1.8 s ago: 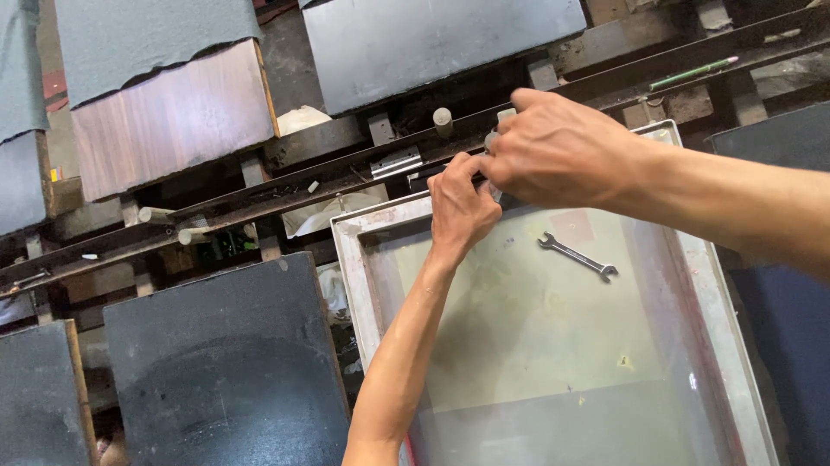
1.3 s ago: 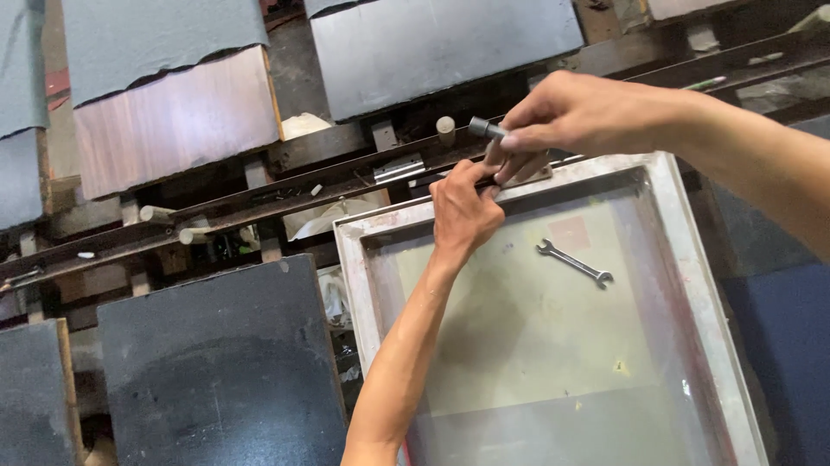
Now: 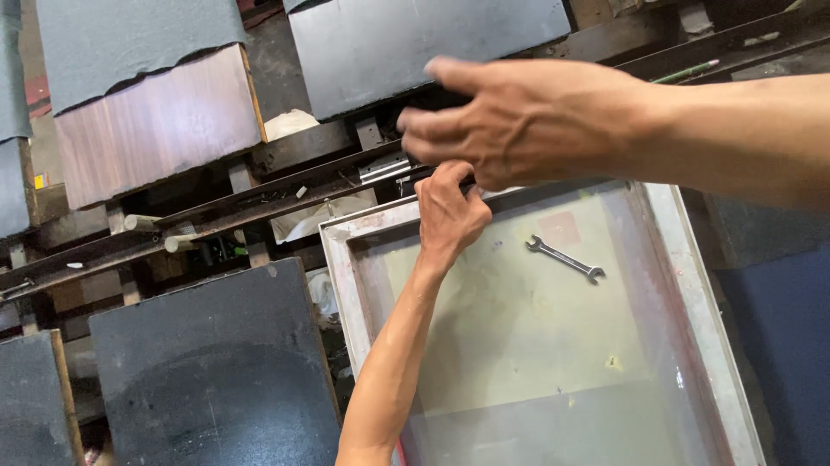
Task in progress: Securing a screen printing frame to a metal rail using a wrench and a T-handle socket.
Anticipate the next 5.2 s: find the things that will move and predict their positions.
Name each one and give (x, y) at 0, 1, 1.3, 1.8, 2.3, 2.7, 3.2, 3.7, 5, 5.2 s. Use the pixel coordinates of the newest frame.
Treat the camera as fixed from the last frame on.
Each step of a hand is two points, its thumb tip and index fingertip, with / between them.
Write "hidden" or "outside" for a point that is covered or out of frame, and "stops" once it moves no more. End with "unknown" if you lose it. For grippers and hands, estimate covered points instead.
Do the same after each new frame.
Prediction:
T-handle socket wrench: hidden (449, 140) (469, 142) (450, 159) (447, 153) (455, 159) (463, 149) (472, 140) (476, 142) (447, 163)
left hand: (470, 195)/(479, 187) (463, 206)/(452, 200) (482, 192)/(489, 175) (468, 194)/(464, 201) (491, 184)/(481, 196) (482, 188)/(471, 198) (491, 177)/(483, 178) (493, 179)/(486, 178) (494, 179)/(487, 166) (482, 184)/(482, 180)
right hand: (513, 126)/(512, 132) (487, 165)/(480, 150) (485, 146)/(494, 158) (452, 164)/(473, 156) (485, 143)/(490, 135) (464, 154)/(499, 155) (471, 120)/(411, 157) (461, 136)/(497, 150) (480, 145)/(508, 128) (461, 159)/(451, 142)

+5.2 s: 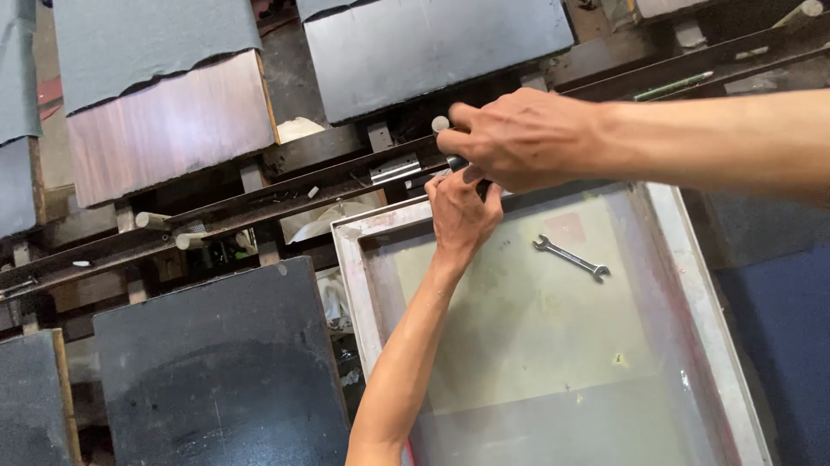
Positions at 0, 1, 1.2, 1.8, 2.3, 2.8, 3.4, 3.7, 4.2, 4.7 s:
T-handle socket wrench: (464, 160) (491, 146) (473, 148) (519, 110) (540, 139) (547, 135) (569, 152) (572, 132) (578, 126) (574, 118)
left hand: (494, 184)/(494, 180) (501, 182)/(500, 177) (484, 189)/(482, 200) (499, 187)/(501, 168) (490, 186)/(501, 174) (485, 192)/(496, 175) (485, 192)/(496, 175) (511, 180)/(513, 160) (508, 175)/(519, 165) (507, 176)/(519, 168)
right hand: (479, 157)/(469, 140) (519, 149)/(523, 135) (442, 166)/(511, 143) (553, 88)/(555, 87) (535, 147)/(568, 142) (554, 134)/(576, 134) (592, 138)/(595, 146) (558, 128)/(607, 134) (600, 112)/(543, 146) (547, 146)/(557, 133)

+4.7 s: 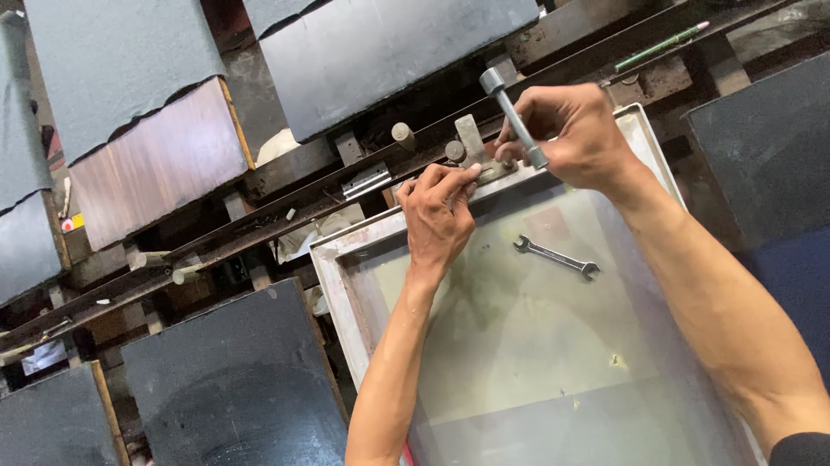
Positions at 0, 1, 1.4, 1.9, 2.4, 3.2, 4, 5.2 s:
T-handle socket wrench: (514, 124) (498, 127) (514, 136) (526, 111) (504, 124) (518, 111) (526, 120) (520, 126)
left hand: (469, 183)/(479, 173) (474, 182)/(479, 173) (471, 184)/(478, 175) (471, 185)/(476, 177) (470, 184)/(474, 178) (468, 183)/(473, 174) (469, 183)/(475, 177) (534, 166)/(518, 131)
right hand: (488, 157)/(497, 143) (495, 142)/(497, 146) (500, 157)/(498, 163) (504, 116)/(502, 128) (502, 130)/(516, 141) (506, 102)/(504, 112) (505, 122)/(512, 136) (510, 140)/(510, 143)

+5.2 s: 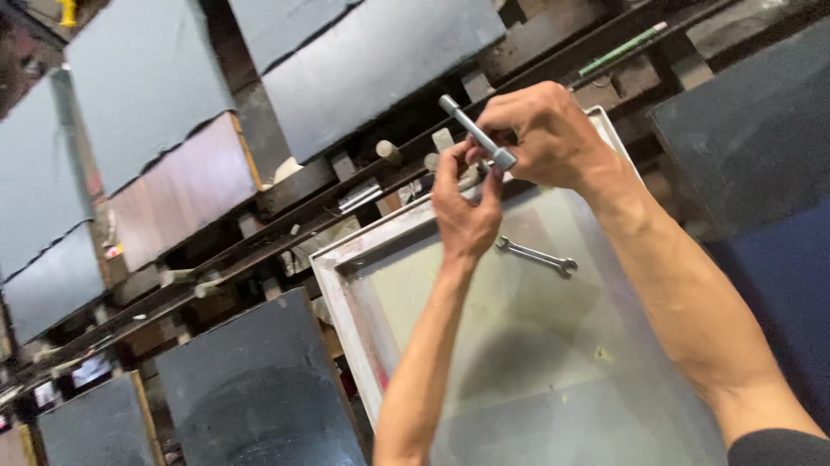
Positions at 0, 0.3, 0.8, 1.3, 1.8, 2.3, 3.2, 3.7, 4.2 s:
T-handle socket wrench: (477, 137) (476, 148) (468, 157) (465, 139) (459, 143) (485, 109) (478, 150) (461, 149) (607, 150)
left hand: (498, 171)/(481, 141) (507, 144)/(501, 171) (519, 150)/(504, 152) (499, 155)/(486, 180) (505, 158)/(488, 138) (434, 279)/(428, 258) (366, 328)/(338, 313) (366, 328)/(341, 314) (361, 364)/(329, 340)
right hand: (469, 149)/(470, 152) (476, 146)/(486, 139) (460, 130)/(495, 139) (456, 127)/(486, 128) (433, 150)/(470, 146) (495, 102)/(519, 114) (472, 140)/(503, 153) (473, 161)/(471, 130) (665, 173)/(595, 157)

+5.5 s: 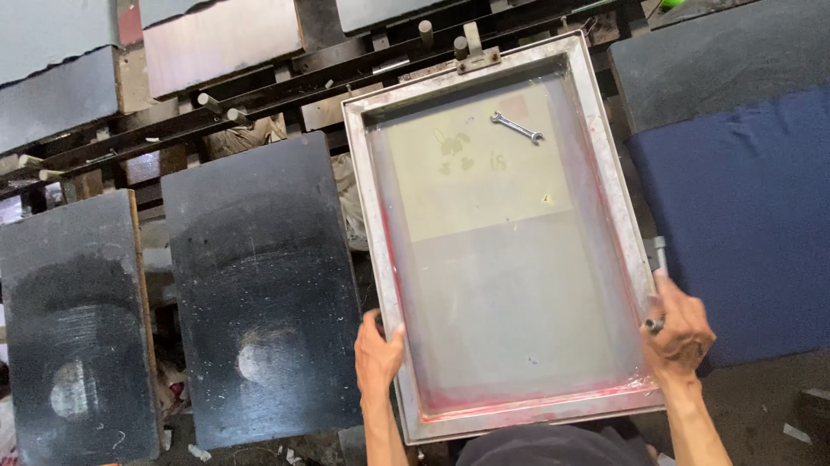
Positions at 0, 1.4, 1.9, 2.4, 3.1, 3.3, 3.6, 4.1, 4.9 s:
T-handle socket wrench: (659, 287) (449, 16) (453, 36) (449, 39) (443, 39) (441, 39) (444, 38) (445, 45) outside
left hand: (399, 327)/(382, 313) (452, 79)/(456, 64) (458, 69)/(462, 57) (445, 58)/(448, 70) (449, 70)/(449, 72) (452, 67)/(457, 62) (467, 73)/(460, 60) (466, 75)/(465, 52) (463, 72)/(465, 55)
right hand: (658, 297)/(660, 272) (459, 21)/(466, 25) (461, 33)/(472, 36) (428, 54)/(473, 32) (451, 36)/(452, 37) (457, 38)/(476, 33) (455, 28)/(474, 31) (456, 22)/(466, 35) outside

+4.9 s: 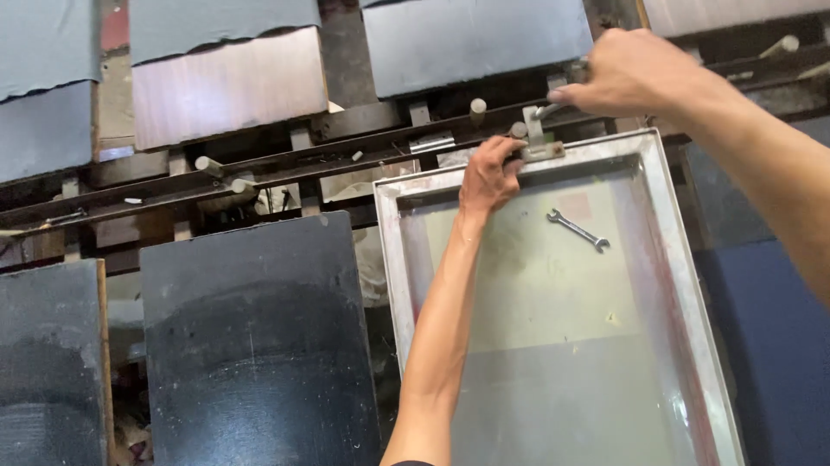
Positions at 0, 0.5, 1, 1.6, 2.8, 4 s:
T-handle socket wrench: (565, 98) (653, 216) (695, 215) (684, 212) (483, 381) (270, 453)
aluminium screen printing frame: (550, 331) (550, 331) (549, 315) (553, 311) (567, 326) (547, 342)
left hand: (520, 162)/(525, 145) (506, 161)/(521, 153) (527, 150)/(535, 142) (536, 148)/(539, 132) outside/(412, 454) outside
right hand: (548, 96)/(623, 101) (650, 220)/(645, 237) (712, 236)/(690, 232) (697, 230)/(676, 230) (491, 422)/(488, 399) (589, 231)/(593, 219)

